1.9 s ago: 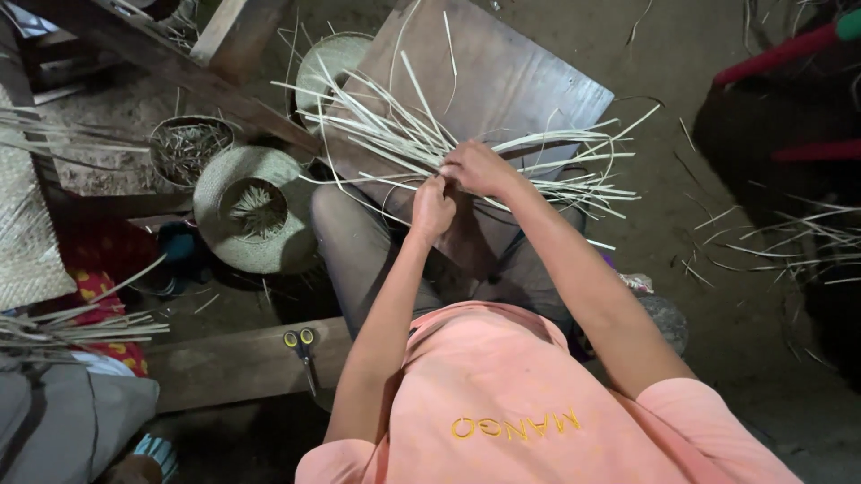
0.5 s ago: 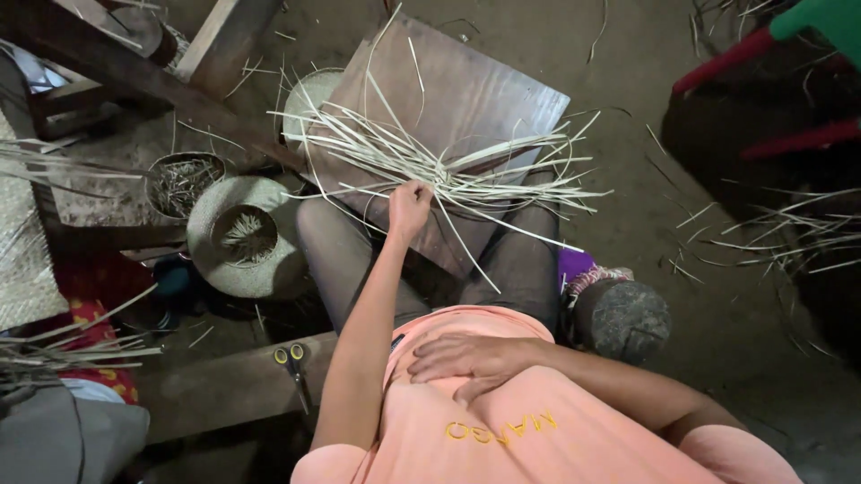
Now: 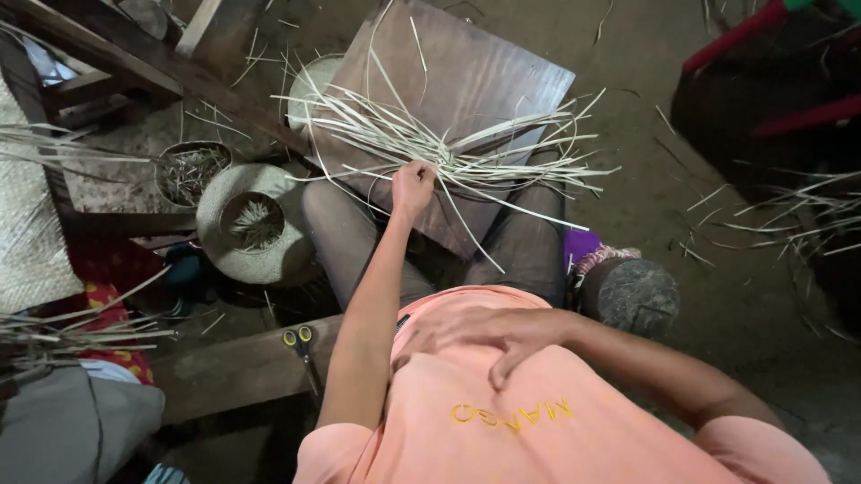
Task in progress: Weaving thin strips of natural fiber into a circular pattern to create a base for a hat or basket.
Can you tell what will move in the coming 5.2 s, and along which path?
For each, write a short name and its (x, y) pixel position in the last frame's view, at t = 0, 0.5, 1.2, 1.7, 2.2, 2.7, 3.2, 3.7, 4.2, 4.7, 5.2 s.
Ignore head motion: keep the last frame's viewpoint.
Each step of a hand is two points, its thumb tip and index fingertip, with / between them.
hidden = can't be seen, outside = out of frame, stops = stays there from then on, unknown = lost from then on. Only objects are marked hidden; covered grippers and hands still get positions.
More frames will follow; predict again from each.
woven base of pale fiber strips: (445, 159) (443, 159) (443, 162) (440, 161) (429, 151) (424, 152) (440, 154) (439, 156) (442, 157) (434, 150) (438, 159)
left hand: (432, 171)/(434, 172) (431, 172)/(434, 175) (431, 176)/(434, 179) (431, 176)/(435, 177) (430, 178)/(429, 182) (424, 177)/(428, 174) (431, 165)/(429, 165) (433, 170)/(434, 173) (432, 172)/(435, 174) (433, 167)/(434, 169) (431, 166)/(414, 180)
right hand: (491, 402)/(424, 349) (485, 371)/(406, 327) (456, 189)/(458, 180) (439, 172)/(441, 172) (405, 140)/(406, 133) (410, 150)/(413, 150) (445, 175)/(449, 181) (448, 169)/(451, 168) (448, 173)/(444, 170) (429, 158)/(435, 162) (462, 82)/(440, 90)

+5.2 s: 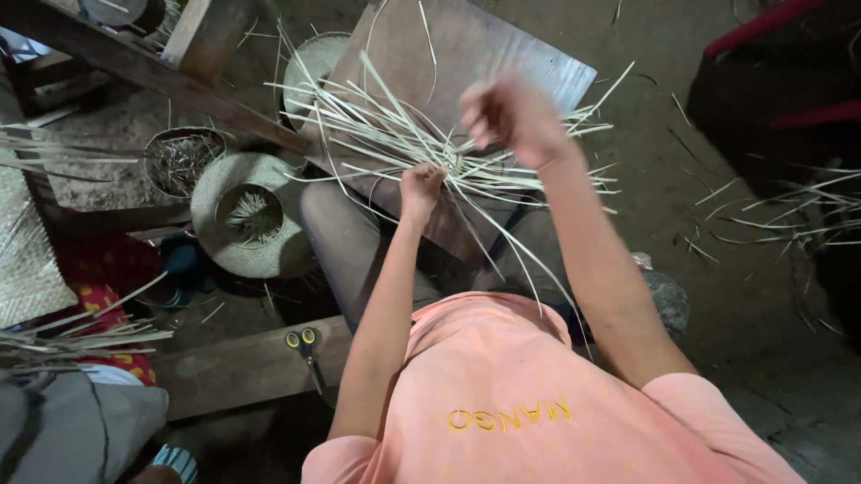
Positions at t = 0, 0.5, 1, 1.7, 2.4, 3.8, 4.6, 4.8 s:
left hand: (444, 168)/(426, 185) (449, 167)/(443, 161) (446, 170)/(442, 163) (447, 169)/(446, 161) (447, 170)/(443, 168) (443, 183)/(447, 181) (450, 172)/(455, 173) (450, 172)/(453, 173)
right hand: (488, 96)/(463, 104) (461, 164)/(455, 154) (453, 157)/(437, 148) (441, 157)/(438, 147) (452, 164)/(455, 160) (440, 174)/(442, 161) (470, 184)/(464, 191) (475, 176)/(458, 181)

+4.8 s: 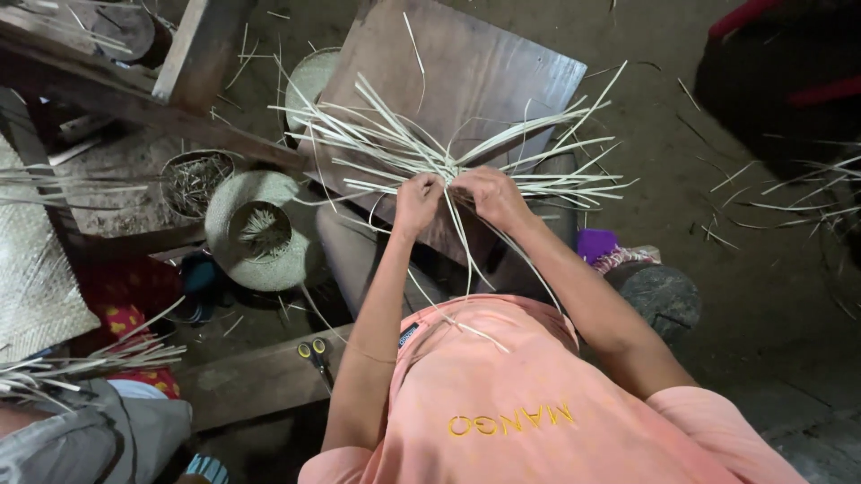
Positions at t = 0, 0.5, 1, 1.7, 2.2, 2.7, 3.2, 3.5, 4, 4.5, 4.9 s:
left hand: (442, 181)/(446, 181) (444, 178)/(441, 184) (447, 177)/(449, 177) (449, 178)/(446, 176) (452, 178)/(441, 171) (442, 185)/(441, 184) (435, 174)/(423, 169) (443, 181)/(435, 175) (446, 182)/(445, 184) stops
right hand: (466, 184)/(450, 189) (443, 158)/(442, 155) (452, 164)/(456, 158) (465, 191)/(454, 204) (450, 182)/(451, 173) (432, 177)/(440, 172) (451, 200)/(457, 193) (452, 200)/(458, 192) (467, 184)/(456, 170) (461, 182)/(453, 180) (457, 164)/(454, 165)

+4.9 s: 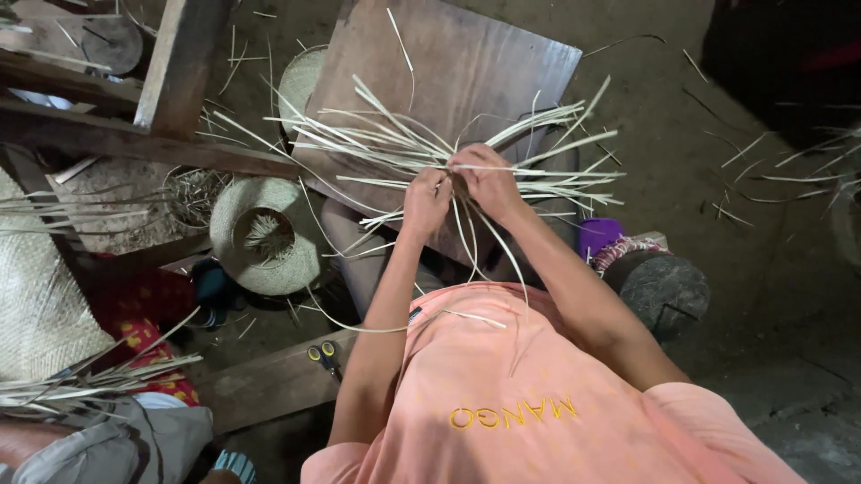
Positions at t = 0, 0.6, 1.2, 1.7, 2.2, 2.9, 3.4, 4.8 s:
woven base of pale fiber strips: (451, 165) (453, 169) (453, 165) (456, 165) (455, 166) (460, 170) (465, 175) (460, 186)
left hand: (448, 180)/(447, 185) (453, 179)/(446, 167) (449, 178)/(440, 170) (450, 172)/(445, 166) (449, 175)/(447, 171) (454, 181)/(456, 182) (451, 176)/(453, 180) (445, 180)/(448, 183)
right hand: (453, 165)/(450, 165) (460, 159)/(442, 157) (450, 163)/(449, 164) (448, 145)/(448, 150) (451, 160)/(451, 157) (463, 174)/(462, 173) (450, 205)/(447, 205) (475, 222)/(456, 215)

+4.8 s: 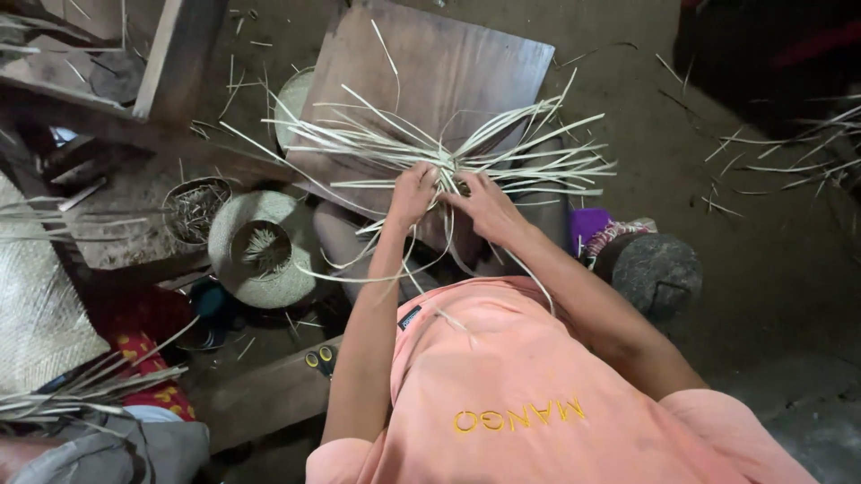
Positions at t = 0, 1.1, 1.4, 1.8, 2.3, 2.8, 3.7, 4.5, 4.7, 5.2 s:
woven base of pale fiber strips: (448, 171) (429, 179) (429, 177) (428, 175) (431, 175) (438, 182) (437, 187) (444, 195) (447, 194) (451, 201)
left hand: (434, 168)/(438, 172) (420, 184)/(421, 186) (422, 185)/(422, 185) (423, 183)/(422, 183) (425, 182)/(423, 182) (433, 188)/(432, 189) (435, 192)/(433, 191) (436, 196)/(440, 191) (439, 203)/(444, 197) (434, 220)/(436, 212)
right hand: (464, 203)/(446, 197) (460, 210)/(435, 189) (459, 212)/(434, 187) (449, 205)/(430, 183) (453, 206)/(432, 183) (451, 206)/(440, 192) (465, 215)/(441, 200) (451, 199)/(453, 194) (449, 209)/(453, 207) (451, 217)/(459, 216)

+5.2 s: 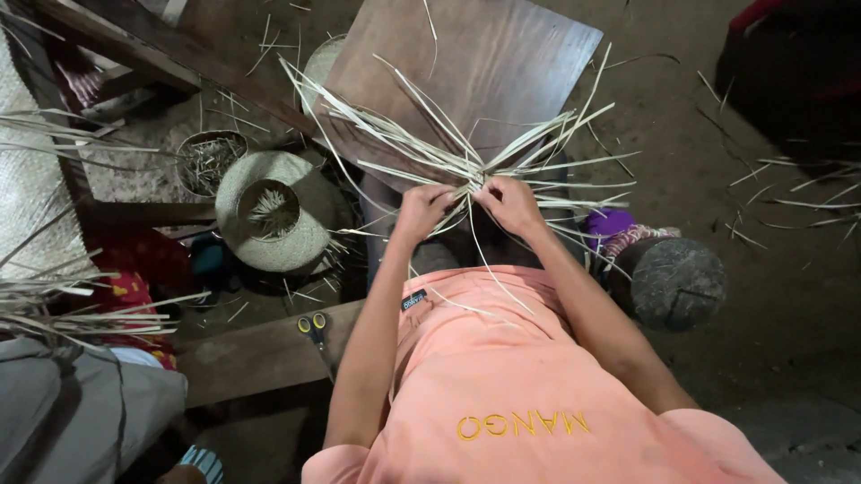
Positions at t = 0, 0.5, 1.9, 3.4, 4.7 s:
woven base of pale fiber strips: (476, 177) (476, 179) (464, 182) (462, 180) (449, 187)
left hand: (455, 195)/(458, 188) (376, 195)/(373, 187) (325, 276)/(306, 248) (369, 241)/(371, 230) (339, 264)/(323, 238)
right hand: (474, 194)/(482, 195) (475, 191)/(483, 191) (456, 158)/(461, 148) (509, 164)/(507, 160) (357, 249)/(354, 245)

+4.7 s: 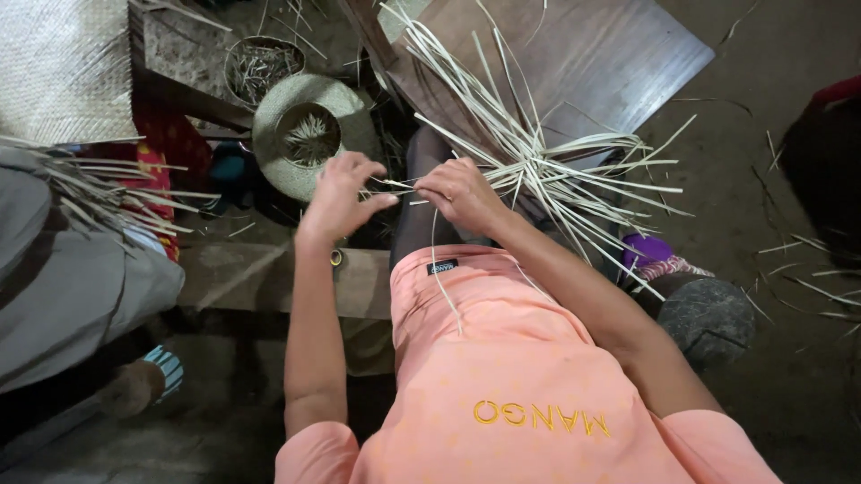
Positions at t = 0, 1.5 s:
woven base of pale fiber strips: (530, 160) (549, 150)
left hand: (393, 204)/(385, 173) (390, 168)/(385, 169)
right hand: (418, 194)/(415, 189) (442, 169)/(448, 167)

